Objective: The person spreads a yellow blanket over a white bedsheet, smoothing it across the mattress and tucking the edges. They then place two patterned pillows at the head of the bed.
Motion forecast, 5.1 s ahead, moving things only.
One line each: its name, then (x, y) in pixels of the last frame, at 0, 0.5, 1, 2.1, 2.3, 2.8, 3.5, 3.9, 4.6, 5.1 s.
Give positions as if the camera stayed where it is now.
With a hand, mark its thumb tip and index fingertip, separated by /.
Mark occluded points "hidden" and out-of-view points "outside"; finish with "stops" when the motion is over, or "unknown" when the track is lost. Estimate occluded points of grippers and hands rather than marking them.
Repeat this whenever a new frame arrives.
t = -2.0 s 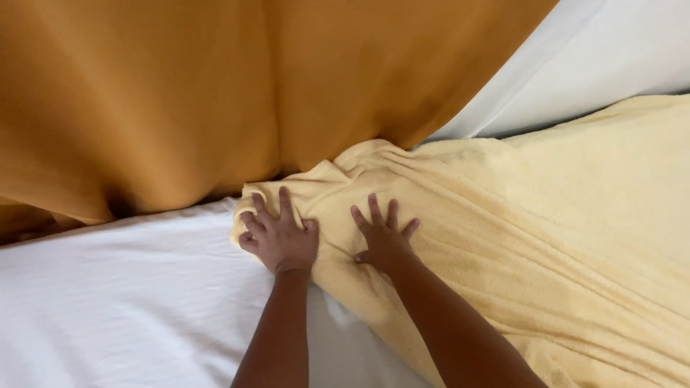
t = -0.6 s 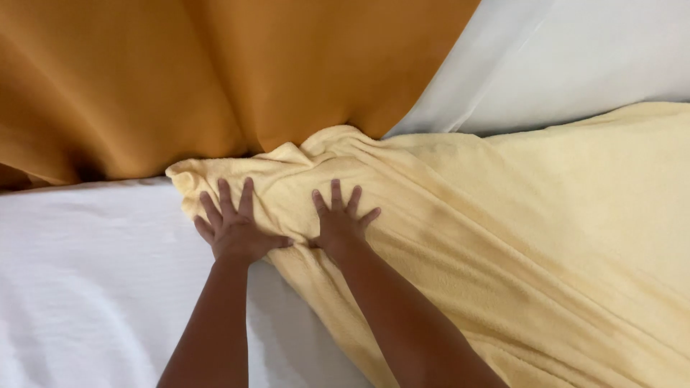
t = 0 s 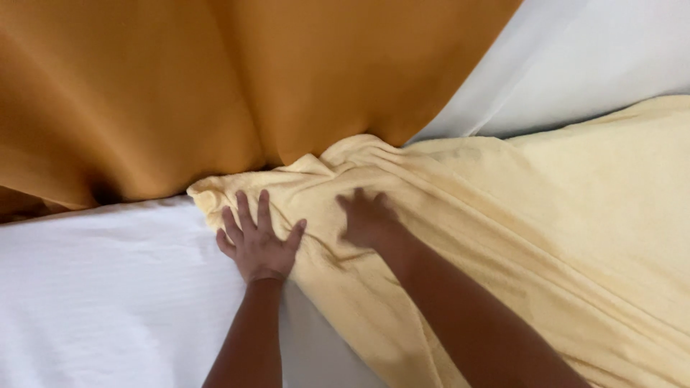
yellow fleece blanket: (501, 242) (491, 227) (497, 226) (497, 249) (501, 249) (501, 254) (483, 246) (482, 247) (447, 258) (433, 265)
left hand: (303, 224)/(263, 193) (297, 220)/(267, 194) (297, 220)/(270, 194) (257, 241)/(231, 232) (288, 226)/(261, 226) (301, 223)/(308, 209) (170, 200)/(160, 205) (275, 227)/(243, 238) (83, 232)/(98, 243) (148, 259)/(148, 235)
right hand: (342, 241)/(339, 194) (350, 166)/(363, 142) (301, 196)/(300, 174) (325, 244)/(316, 201) (328, 236)/(317, 197) (330, 235)/(325, 205) (317, 234)/(319, 202) stops

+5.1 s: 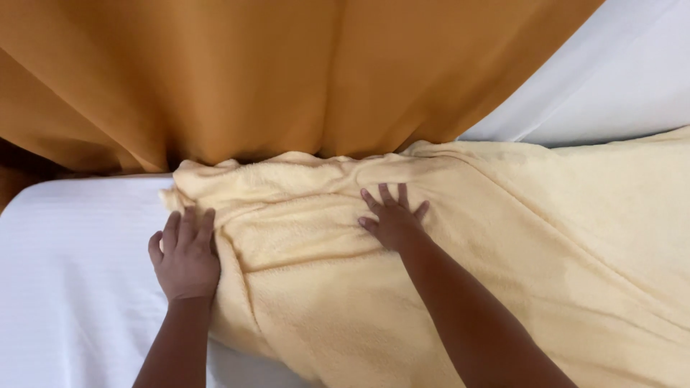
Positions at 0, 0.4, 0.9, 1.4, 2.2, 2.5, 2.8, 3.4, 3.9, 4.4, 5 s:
yellow fleece blanket: (480, 259) (474, 260) (433, 258) (430, 262) (420, 289) (406, 294) (409, 292) (421, 289) (426, 285) (422, 281) (420, 277)
left hand: (205, 232)/(207, 209) (215, 239)/(190, 207) (215, 241)/(172, 215) (217, 235)/(161, 218) (218, 281)/(158, 226) (210, 273)/(141, 234) (194, 267)/(136, 239) (171, 274)/(157, 235) (180, 269)/(160, 235) (180, 268)/(158, 236) (163, 238)/(136, 207)
right hand: (359, 221)/(364, 192) (368, 217)/(371, 187) (273, 270)/(272, 198) (265, 246)/(286, 202) (255, 260)/(280, 215) (254, 258)/(279, 213) (255, 257)/(280, 213) (196, 291)/(219, 233) (228, 287)/(256, 213) (229, 286)/(271, 204) (238, 272)/(273, 202)

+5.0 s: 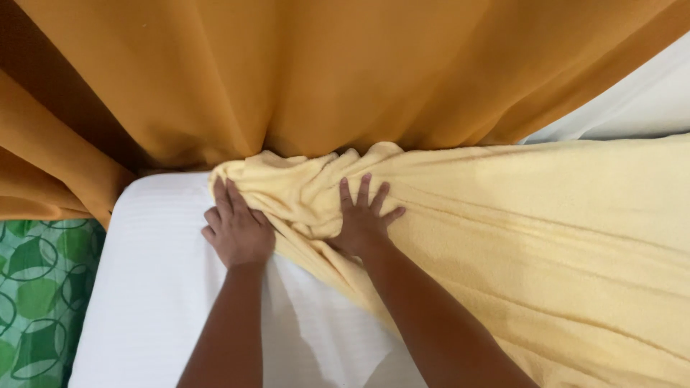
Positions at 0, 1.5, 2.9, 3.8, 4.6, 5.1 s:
yellow fleece blanket: (496, 248) (471, 227) (446, 220) (459, 227) (457, 238) (465, 246)
left hand: (253, 210)/(230, 181) (272, 218)/(253, 183) (271, 214)/(243, 192) (270, 216)/(248, 190) (248, 210)/(226, 197) (291, 239)/(285, 248)
right hand: (318, 242)/(347, 179) (336, 203)/(350, 169) (242, 193)/(248, 150) (303, 189)/(290, 162) (312, 219)/(316, 183) (310, 214)/(315, 179)

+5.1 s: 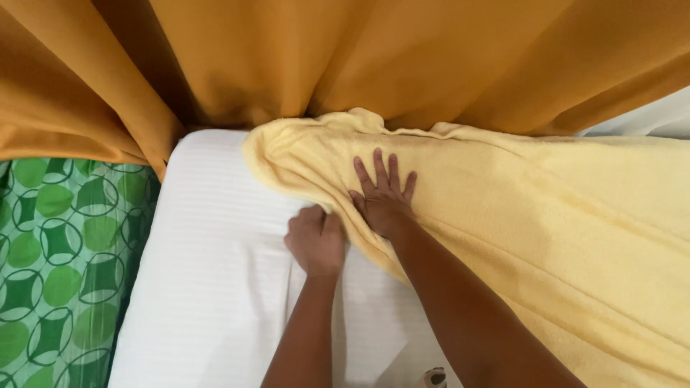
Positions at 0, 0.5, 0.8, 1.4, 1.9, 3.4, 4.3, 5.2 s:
yellow fleece blanket: (507, 237) (508, 242) (479, 252) (473, 249) (471, 244) (453, 234) (497, 233) (477, 224)
left hand: (332, 213)/(324, 222) (312, 216)/(301, 216) (235, 247)/(211, 259) (230, 165)/(215, 160) (285, 156)/(283, 140) (210, 152)/(211, 141) (379, 194)/(370, 165) (375, 190)/(368, 194)
right hand: (350, 192)/(358, 159) (355, 196)/(359, 161) (353, 194)/(360, 160) (352, 196)/(358, 162) (348, 194)/(355, 162) (350, 193)/(357, 163) (377, 199)/(373, 167) (438, 165)/(449, 133)

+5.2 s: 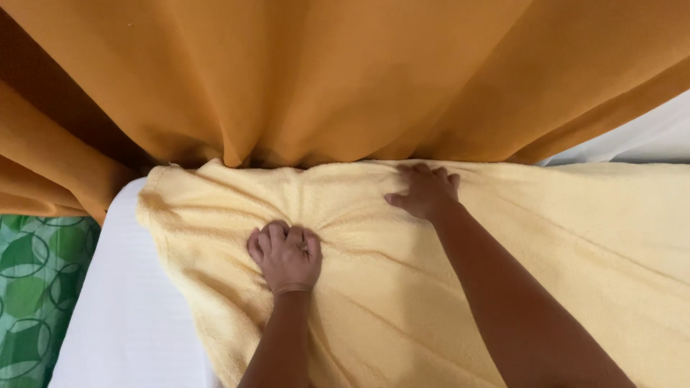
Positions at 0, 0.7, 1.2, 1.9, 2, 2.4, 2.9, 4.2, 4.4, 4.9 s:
yellow fleece blanket: (420, 269) (438, 275) (458, 320) (465, 313) (468, 314) (506, 335) (528, 337) (617, 360) (628, 370) outside
left hand: (307, 232)/(302, 235) (308, 231)/(301, 232) (333, 266)/(310, 241) (347, 319)/(325, 279) (348, 317)/(327, 277) (352, 317)/(337, 276) (351, 316)/(332, 278) outside/(543, 365) outside/(554, 367) outside
right hand: (385, 200)/(401, 162) (335, 317)/(359, 252) (336, 312)/(365, 256) (341, 297)/(369, 241) (343, 299)/(372, 242) (388, 331)/(396, 272) (496, 382)/(544, 331) outside outside outside

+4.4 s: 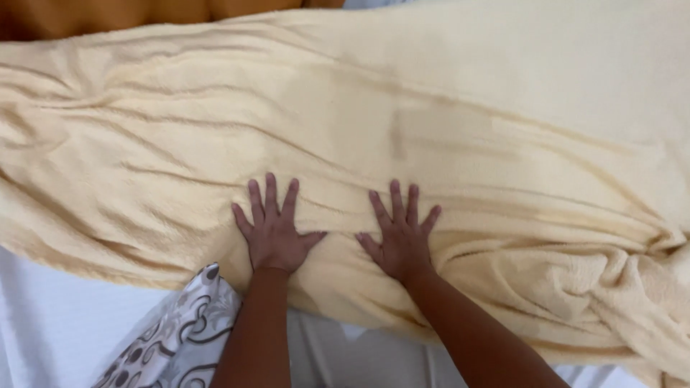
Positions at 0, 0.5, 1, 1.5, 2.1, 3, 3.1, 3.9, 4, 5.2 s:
yellow fleece blanket: (356, 167) (384, 194) (409, 220) (409, 236) (446, 220) (517, 239) (520, 237) (570, 254) (622, 281) hidden
left hand: (326, 235)/(293, 180) (366, 276)/(348, 243) (366, 273)/(353, 238) (355, 287)/(338, 249) (399, 326)/(383, 292) (417, 292)/(409, 258) (415, 291)/(405, 258) (434, 313)/(410, 275) (462, 335)/(435, 296) outside
right hand: (358, 236)/(375, 193) (363, 247)/(379, 202) (400, 294)/(421, 260) (388, 289)/(407, 255) (392, 283)/(410, 245) (477, 310)/(484, 269) (477, 310)/(484, 267) (520, 341)/(526, 300) (555, 371)/(569, 335) outside

